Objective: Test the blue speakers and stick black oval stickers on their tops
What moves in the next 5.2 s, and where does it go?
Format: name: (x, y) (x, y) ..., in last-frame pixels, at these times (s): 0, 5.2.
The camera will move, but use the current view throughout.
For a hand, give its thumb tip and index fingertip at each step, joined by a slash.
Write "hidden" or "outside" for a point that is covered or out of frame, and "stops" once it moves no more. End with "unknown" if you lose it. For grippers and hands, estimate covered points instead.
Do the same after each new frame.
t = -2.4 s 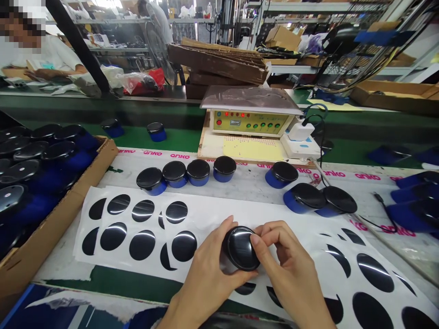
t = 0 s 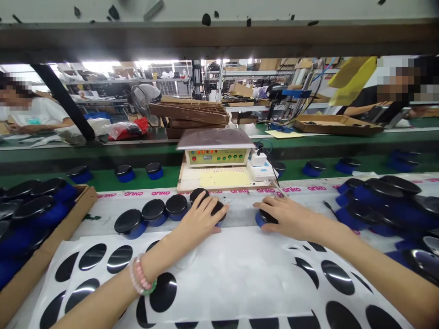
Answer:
blue speaker with black top: (217, 213) (194, 218)
blue speaker with black top: (266, 216) (221, 208)
black oval sticker: (217, 209) (194, 214)
right hand: (264, 225)/(255, 207) (419, 269)/(382, 216)

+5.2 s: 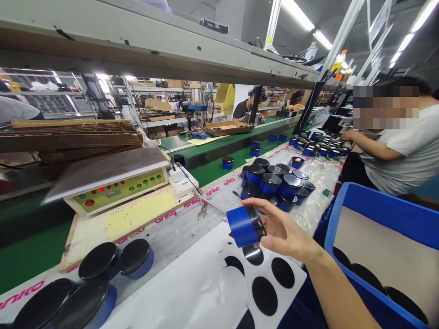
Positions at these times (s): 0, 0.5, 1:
blue speaker with black top: (246, 225) (167, 234) outside
right hand: (262, 241)/(244, 203) (182, 242)/(166, 217) outside

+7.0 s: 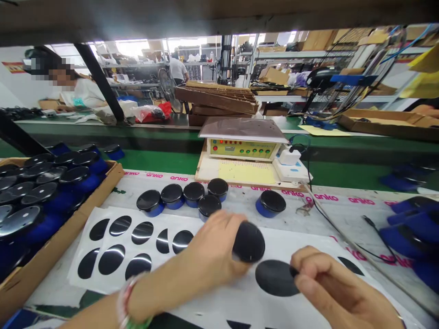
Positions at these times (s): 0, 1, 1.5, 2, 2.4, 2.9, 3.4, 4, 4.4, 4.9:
blue speaker with black top: (247, 242) (226, 263) (229, 261) (205, 220) (166, 194) (125, 166) stops
blue speaker with black top: (218, 189) (218, 189) (218, 189) (218, 189) (218, 189) (220, 186) (138, 247) (133, 278) (142, 282) (180, 271)
black oval sticker: (277, 278) (224, 258) (229, 258) (206, 218) (167, 190) (127, 162) stops
black oval sticker: (182, 241) (182, 241) (182, 241) (182, 241) (182, 241) (176, 246) (174, 245) (176, 250) (175, 254) (187, 260)
left hand: (248, 251)/(249, 224) (241, 283)/(231, 241) (242, 281)/(230, 240) (211, 227)/(217, 200) (196, 154)/(195, 146) (227, 195)/(226, 180) (127, 234)/(147, 231) (132, 242)/(153, 244) (140, 243)/(159, 244) (195, 289)/(169, 237)
right hand: (287, 270)/(297, 281) (244, 253)/(252, 269) (245, 252)/(250, 266) (263, 236)/(264, 230) (196, 258)/(187, 253) (180, 260)/(170, 243) (179, 255)/(169, 244) (176, 247)/(170, 249) (176, 250)/(174, 252) (189, 245)/(200, 253)

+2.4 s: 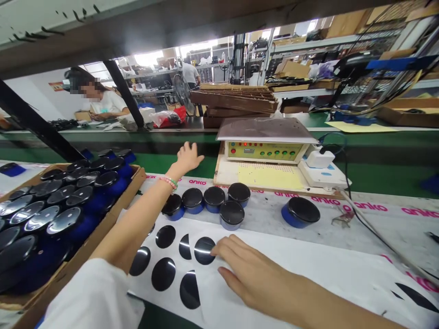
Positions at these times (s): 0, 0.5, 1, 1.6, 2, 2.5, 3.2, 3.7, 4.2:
blue speaker with black top: (204, 192) (177, 158) stops
blue speaker with black top: (239, 194) (242, 192) (165, 253) (164, 284) (172, 289) (209, 282) stops
black oval sticker: (204, 189) (176, 154) stops
black oval sticker: (204, 250) (199, 255) (198, 254) (201, 260) (201, 264) (215, 274) (202, 283) (208, 281) (210, 280)
white sticker backing sheet: (295, 270) (295, 270) (295, 270) (295, 270) (295, 270) (295, 270) (295, 270) (295, 270) (265, 293)
left hand: (217, 159)/(214, 151) (251, 203)/(249, 187) (154, 241)/(173, 238) (160, 249)/(178, 252) (166, 250)/(184, 251) (222, 305)/(194, 246) (223, 307)/(196, 246) (223, 302)/(198, 246) (218, 304)/(211, 261)
right hand: (223, 271)/(212, 264) (204, 270)/(194, 251) (204, 265)/(194, 252) (201, 257)/(195, 258) (202, 260)/(200, 262) (218, 258)/(229, 267) (204, 260)/(220, 277) (208, 260)/(220, 276) (218, 258)/(245, 267)

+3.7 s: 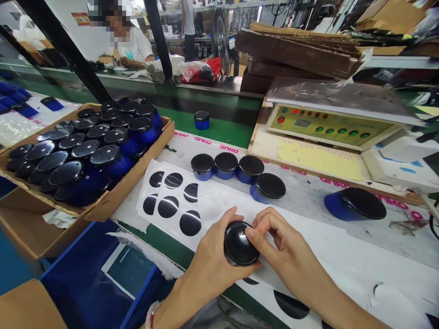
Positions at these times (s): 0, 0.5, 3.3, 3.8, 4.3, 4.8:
blue speaker with black top: (268, 188) (268, 188) hidden (264, 187) (283, 173) (306, 196)
blue speaker with black top: (241, 244) (242, 244) (198, 119) stops
blue speaker with black top: (203, 166) (203, 166) (203, 166) (203, 166) (244, 166) (242, 174)
black oval sticker: (270, 185) (270, 185) hidden (266, 184) (286, 170) (311, 193)
black oval sticker: (242, 242) (244, 242) (198, 115) stops
white sticker backing sheet: (322, 256) (313, 272) hidden hidden hidden hidden
left hand: (252, 263)/(234, 209) (250, 264)/(251, 226) unknown
right hand: (249, 224)/(260, 243) (256, 225)/(287, 241) unknown

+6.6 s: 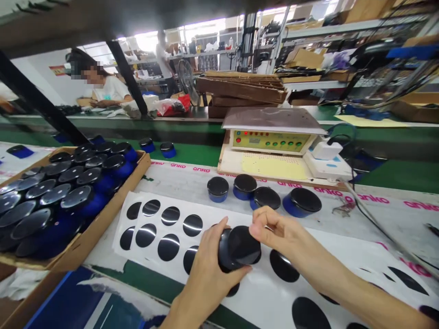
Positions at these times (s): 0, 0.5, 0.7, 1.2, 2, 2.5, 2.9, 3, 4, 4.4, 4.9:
blue speaker with black top: (232, 250) (223, 249) (223, 248) (223, 245) (192, 149) (184, 152) stops
blue speaker with black top: (217, 189) (217, 189) (217, 189) (217, 189) (217, 189) (220, 219) (229, 233) (232, 235) (238, 244) stops
black oval sticker: (244, 245) (225, 246) (225, 245) (225, 244) (197, 181) (183, 149) stops
black oval sticker: (233, 288) (233, 288) (233, 288) (233, 288) (223, 280) (222, 281) (238, 307) (242, 311) (231, 239) stops
left hand: (241, 266)/(226, 219) (240, 267)/(216, 215) (240, 265)/(217, 216) (240, 260)/(219, 216) (205, 146)/(199, 137) (217, 220)/(207, 196) (228, 243)/(218, 209) (230, 247)/(220, 210) (236, 257)/(221, 214) (236, 257)/(222, 215) (232, 247)/(234, 217)
right hand: (253, 225)/(263, 239) (232, 228)/(246, 244) (232, 228)/(243, 244) (232, 228)/(241, 235) (231, 289)/(215, 276) (234, 284)/(214, 278) (245, 300)/(245, 314) (248, 298)/(248, 312) (230, 219)/(241, 232) (233, 223)/(241, 232) (249, 218)/(250, 224)

